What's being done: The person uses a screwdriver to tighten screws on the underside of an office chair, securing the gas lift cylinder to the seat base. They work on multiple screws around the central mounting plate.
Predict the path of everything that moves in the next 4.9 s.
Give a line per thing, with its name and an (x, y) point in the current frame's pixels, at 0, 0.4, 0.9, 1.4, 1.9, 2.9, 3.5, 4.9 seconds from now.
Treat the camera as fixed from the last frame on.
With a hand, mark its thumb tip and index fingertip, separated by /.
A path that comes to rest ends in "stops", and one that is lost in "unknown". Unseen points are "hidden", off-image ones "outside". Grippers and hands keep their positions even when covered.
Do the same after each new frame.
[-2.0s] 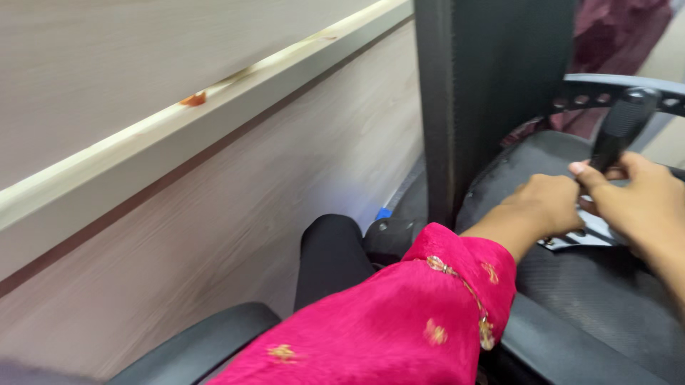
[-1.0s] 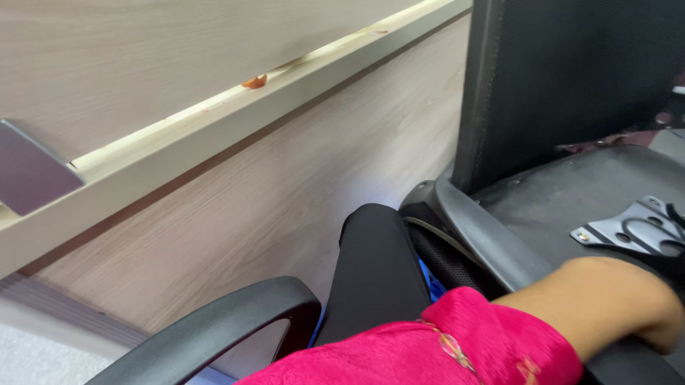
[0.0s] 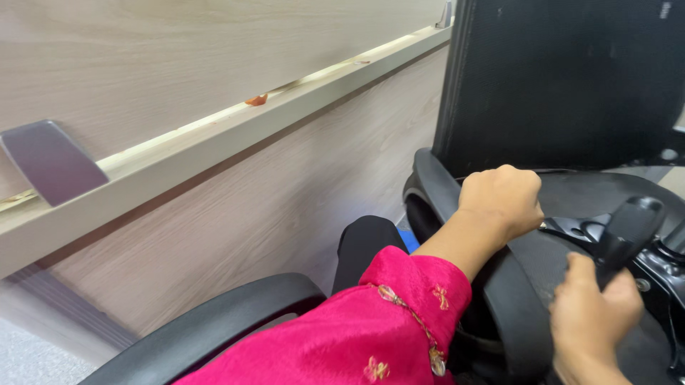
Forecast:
black-handled screwdriver: (621, 246) (568, 239) (626, 276) (567, 292) (587, 288) (584, 296) (588, 300) (550, 309)
black office chair with gas lift: (610, 219) (594, 226) (618, 234) (617, 229) (647, 253) (669, 249) (679, 257) (633, 250)
left hand: (528, 207)/(524, 204) (519, 228)/(509, 209) (520, 216)/(511, 200) (496, 199)/(489, 140) (548, 314)/(519, 262) (548, 318)/(521, 263) (550, 320)/(523, 264) (501, 290)/(485, 248)
right hand: (572, 254)/(573, 268) (550, 232)/(553, 248) (601, 290)/(624, 312) (555, 314)/(571, 327) (571, 309)/(577, 326) (561, 306)/(569, 327) (564, 308)/(571, 332) (556, 336)/(573, 327)

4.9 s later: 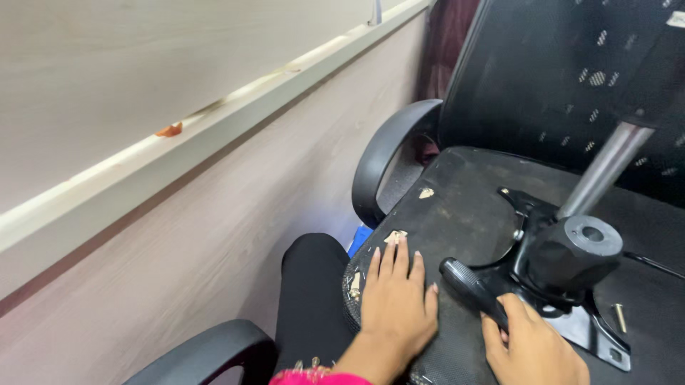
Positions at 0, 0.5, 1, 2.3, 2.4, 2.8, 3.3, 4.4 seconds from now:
black-handled screwdriver: (476, 293) (497, 333) (472, 304) (588, 348) (570, 348) (614, 367) (593, 370) (629, 370)
black office chair with gas lift: (530, 230) (523, 225) (517, 225) (524, 233) (527, 228) (545, 229) (539, 235) (539, 235)
left hand: (434, 284)/(415, 246) (457, 301)/(408, 258) (436, 266)/(404, 229) (433, 245)/(429, 220) (465, 252)/(464, 224) (531, 286)/(530, 251) (587, 317)/(582, 275) (573, 286)/(576, 275)
right hand: (483, 317)/(496, 305) (522, 339)/(527, 325) (480, 331)/(494, 307) (566, 306)/(595, 335) (554, 308)/(589, 333) (590, 325)/(631, 346) (576, 335)/(601, 328) (603, 327)/(613, 319)

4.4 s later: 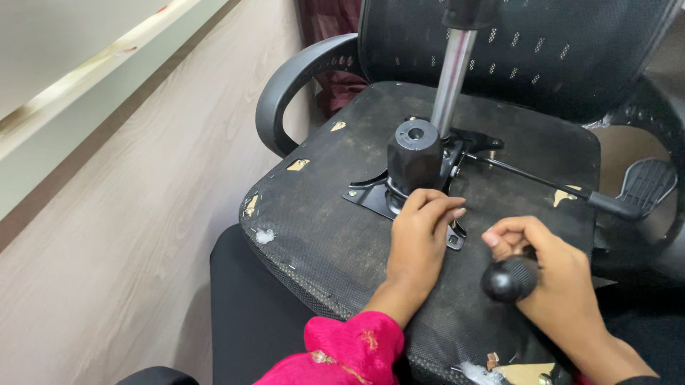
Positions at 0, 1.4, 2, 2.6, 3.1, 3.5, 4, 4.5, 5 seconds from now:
black-handled screwdriver: (514, 276) (541, 151) (546, 132) (542, 124) (540, 125) (539, 125) (542, 131) (542, 133) (536, 131)
left hand: (460, 214)/(461, 202) (458, 235)/(465, 224) (458, 235)/(458, 223) (458, 231)/(458, 225) (454, 228)/(456, 222) (453, 228)/(452, 222) (460, 234)/(455, 225) (462, 236)/(448, 233) (463, 237)/(455, 226)
right hand: (489, 245)/(496, 234) (512, 180)/(514, 163) (517, 152)/(512, 149) (510, 146)/(511, 142) (509, 145)/(510, 140) (508, 146)/(509, 141) (506, 158)/(512, 147) (513, 161)/(515, 139) (503, 156)/(503, 145)

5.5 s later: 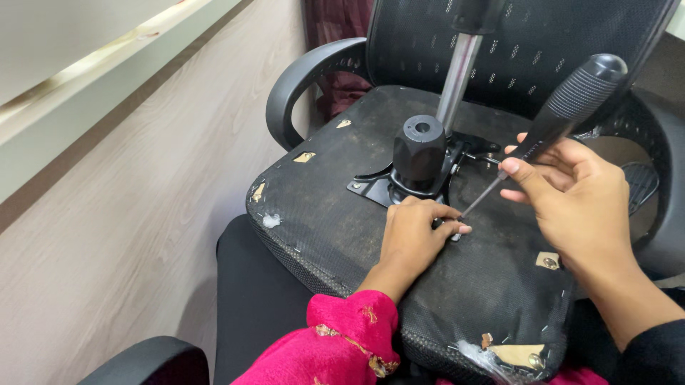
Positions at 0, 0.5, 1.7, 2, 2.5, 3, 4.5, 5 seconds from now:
black-handled screwdriver: (544, 133) (552, 131) (553, 142) stops
left hand: (468, 228)/(457, 220) (465, 231)/(455, 218) (456, 219)/(450, 194) (393, 180)/(406, 177) (355, 187)/(374, 195) (382, 172)/(411, 161) (383, 160)/(413, 152) (383, 158)/(414, 151)
right hand: (510, 163)/(515, 143) (504, 163)/(518, 145) (513, 171)/(525, 152) (515, 169)/(527, 149) (514, 171)/(527, 150) (484, 202)/(515, 153) (488, 203)/(515, 156) (484, 213)/(514, 155)

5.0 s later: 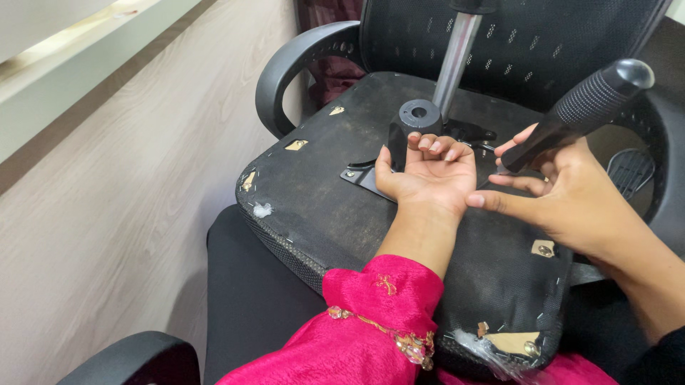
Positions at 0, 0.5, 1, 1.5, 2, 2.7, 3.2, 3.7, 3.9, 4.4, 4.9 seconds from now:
black-handled screwdriver: (557, 129) (550, 130) (552, 132) (557, 132) (545, 118) (546, 118) (539, 119) (547, 120) (550, 121) (559, 133) (534, 155)
left hand: (382, 149)/(413, 141) (382, 148)/(413, 140) (383, 146)/(414, 139) (412, 138)/(442, 135) (470, 215)/(460, 200) (460, 226)/(453, 209) (457, 223)/(453, 211) (461, 224)/(447, 217) (460, 223)/(448, 217) (461, 225)/(455, 212) (466, 226)/(450, 218)
right hand: (484, 202)/(513, 143) (480, 200)/(508, 142) (482, 198)/(508, 146) (502, 172)/(506, 154) (509, 147)/(525, 124) (501, 153)/(521, 132) (502, 149)/(519, 124) (517, 147)/(530, 121) (508, 152)/(526, 132) (512, 168)/(528, 138) (488, 198)/(491, 162)

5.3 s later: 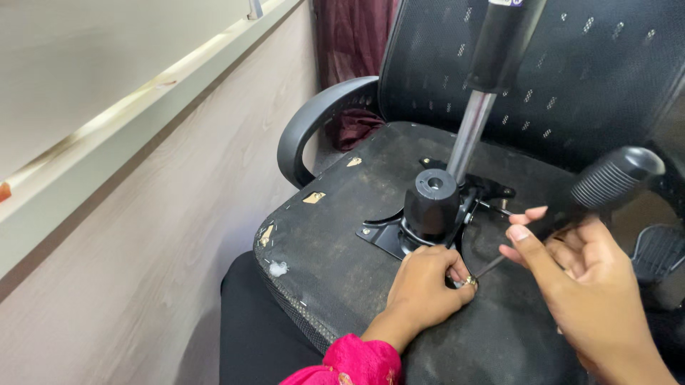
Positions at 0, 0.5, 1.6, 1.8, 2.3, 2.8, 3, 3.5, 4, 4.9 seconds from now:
black-handled screwdriver: (567, 209) (575, 228) (571, 237) (569, 234) (571, 241) (559, 228) (559, 230) (548, 227) (580, 257) (596, 270)
brass-coloured screw: (470, 281) (473, 286) (478, 291) (479, 293) (478, 297) stops
left hand: (472, 288)/(460, 282) (479, 295)/(470, 290) (485, 302)/(471, 293) (482, 302)/(475, 292) (478, 304)/(470, 297) (483, 310)/(479, 299) (484, 310)/(475, 298) (479, 309)/(465, 299) (479, 307)/(477, 294) (494, 308)/(487, 288)
right hand: (520, 233)/(524, 215) (538, 249)/(553, 219) (538, 264)/(555, 236) (541, 260)/(559, 221) (543, 268)/(556, 241) (531, 257)/(532, 231) (526, 265)/(528, 240) (530, 268)/(534, 239) (523, 276)/(540, 262) (549, 269)/(552, 256)

